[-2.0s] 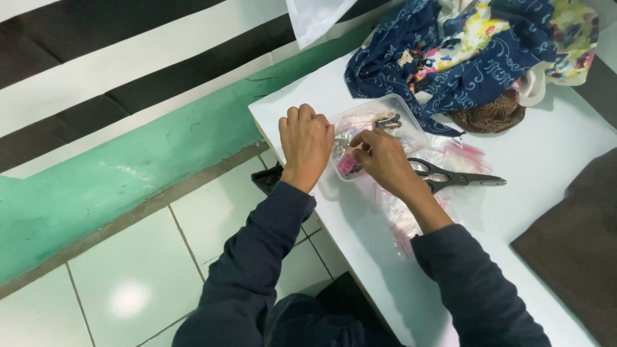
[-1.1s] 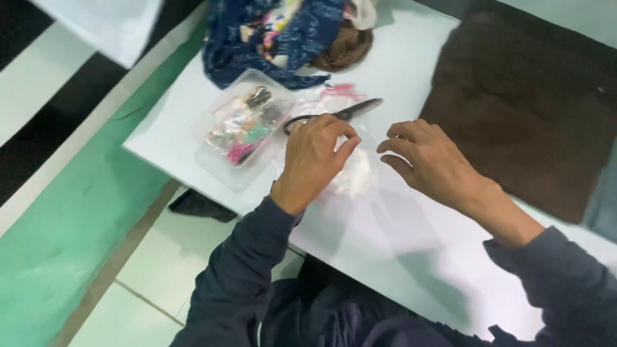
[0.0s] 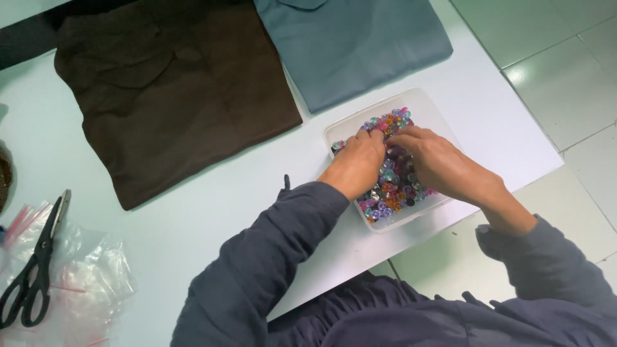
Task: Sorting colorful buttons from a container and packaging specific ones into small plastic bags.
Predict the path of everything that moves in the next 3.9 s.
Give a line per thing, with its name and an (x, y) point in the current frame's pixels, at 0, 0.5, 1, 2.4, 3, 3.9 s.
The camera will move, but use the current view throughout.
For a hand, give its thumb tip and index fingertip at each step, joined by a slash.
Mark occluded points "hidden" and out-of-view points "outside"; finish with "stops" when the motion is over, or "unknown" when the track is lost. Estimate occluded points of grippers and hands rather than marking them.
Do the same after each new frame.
left hand: (367, 155)/(370, 146) (367, 185)/(360, 156) (383, 186)/(387, 139) (347, 173)/(356, 181) (356, 188)/(350, 196) (269, 218)/(269, 217)
right hand: (421, 153)/(390, 142) (433, 159)/(407, 138) (414, 158)/(389, 136) (392, 176)/(383, 168) (367, 194)/(369, 188) (279, 212)/(278, 210)

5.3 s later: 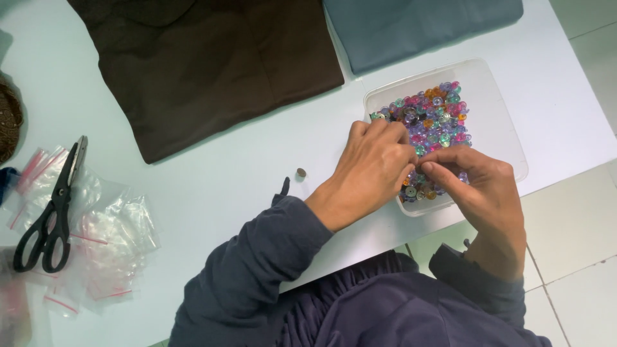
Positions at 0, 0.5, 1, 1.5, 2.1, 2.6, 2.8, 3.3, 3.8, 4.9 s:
brown button: (418, 164) (322, 173) (306, 169) stops
left hand: (411, 163)/(407, 166) (317, 177)/(318, 172) (299, 179)/(299, 163) (400, 181)/(411, 193) (388, 137)/(408, 135) (399, 153)/(404, 165) (396, 157)/(400, 175) (395, 166)/(405, 174) (403, 164)/(408, 172) (305, 185)/(313, 178)
right hand: (426, 167)/(423, 164) (336, 174)/(327, 168) (320, 171)/(313, 163) (442, 177)/(441, 170) (455, 146)/(449, 146) (448, 157)/(422, 151) (438, 166)/(438, 169) (445, 162)/(435, 166) (438, 175)/(438, 169) (329, 179)/(329, 172)

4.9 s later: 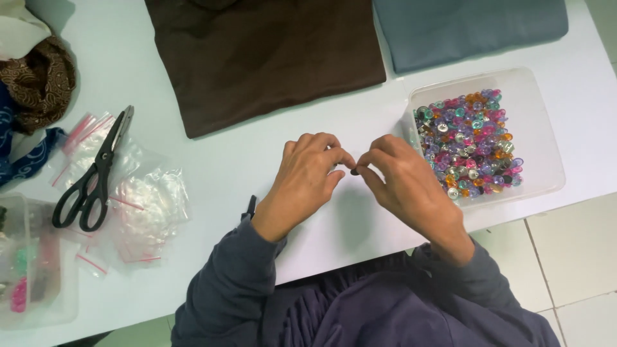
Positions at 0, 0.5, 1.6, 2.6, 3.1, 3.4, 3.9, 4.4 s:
brown button: (355, 172) (341, 159) (339, 148) stops
brown button: hidden hidden hidden hidden (402, 159) (347, 166) (346, 158) (345, 149)
left hand: (339, 175)/(346, 169) (337, 166)/(345, 155) (448, 161)/(466, 160) (440, 150)/(446, 156) (389, 163)/(400, 157) (331, 169)/(337, 163) (406, 161)/(415, 154) (444, 174)/(446, 183)
right hand: (362, 171)/(363, 164) (357, 166)/(358, 161) (507, 165)/(486, 154) (482, 155)/(478, 155) (407, 158)/(413, 152) (353, 168)/(352, 163) (410, 174)/(408, 167) (472, 174)/(466, 168)

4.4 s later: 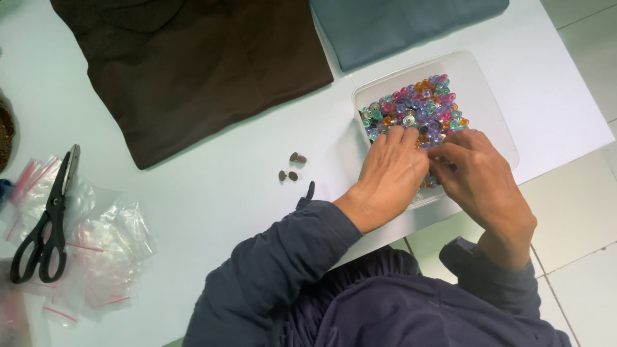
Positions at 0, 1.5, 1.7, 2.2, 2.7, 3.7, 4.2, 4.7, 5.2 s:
left hand: (409, 165)/(412, 174) (377, 166)/(381, 156) (392, 155)/(398, 164) (397, 151)/(399, 161) (403, 148)/(398, 145) (285, 168)/(285, 166) (364, 148)/(367, 142) (400, 121)/(400, 123) (395, 122)/(399, 122)
right hand: (434, 163)/(428, 157) (399, 155)/(401, 148) (421, 159)/(415, 154) (417, 160)/(415, 153) (417, 150)/(421, 146) (304, 162)/(301, 160) (390, 143)/(386, 136) (423, 131)/(422, 126) (416, 120)/(421, 117)

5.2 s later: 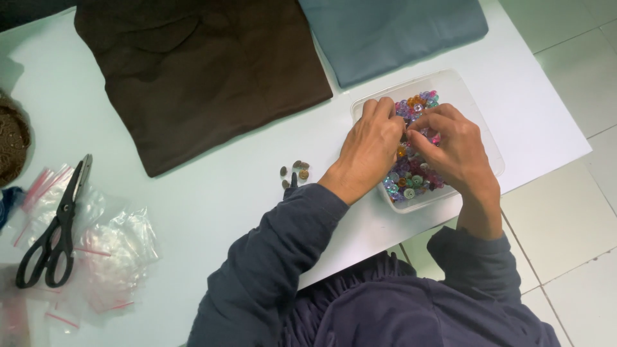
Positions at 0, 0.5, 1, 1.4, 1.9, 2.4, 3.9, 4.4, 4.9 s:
brown button: hidden (315, 172) (291, 177) stops
left hand: (389, 134)/(393, 134) (292, 183)/(305, 173) (280, 185)/(282, 176) (330, 166)/(336, 158) (411, 174)/(421, 164) (399, 164)/(401, 154) (290, 177)/(288, 174) (339, 166)/(338, 160) (403, 158)/(401, 160)
right hand: (408, 133)/(413, 130) (322, 169)/(322, 164) (301, 175)/(303, 176) (366, 175)/(362, 169) (454, 155)/(446, 147) (429, 160)/(423, 149) (309, 170)/(299, 166) (352, 195)/(336, 185) (426, 161)/(420, 153)

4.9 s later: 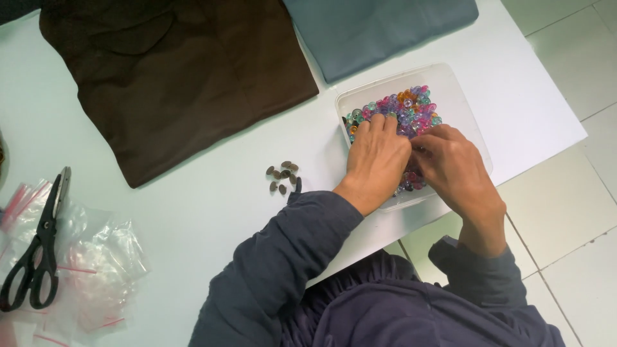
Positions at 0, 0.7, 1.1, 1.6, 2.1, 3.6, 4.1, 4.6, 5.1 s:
handful of colorful buttons: (405, 118) (405, 118) (405, 118) (405, 118) (405, 118) (409, 138) (418, 132) (416, 142) (416, 142)
brown button: hidden hidden (361, 148) (284, 182) (285, 182) hidden hidden hidden hidden
left hand: (394, 153)/(392, 154) (395, 150)/(391, 148) (358, 151)/(358, 151) (280, 191)/(275, 187) (281, 179)/(287, 174) (396, 176)/(391, 119) (385, 135)/(437, 100) (390, 140)/(399, 124) (394, 131)/(403, 127)
right hand: (417, 155)/(411, 146) (411, 146)/(413, 141) (362, 157)/(365, 149) (291, 184)/(279, 175) (298, 195)/(287, 186) (435, 142)/(412, 117) (463, 136)/(443, 114) (441, 126)/(426, 118) (418, 139)/(410, 108)

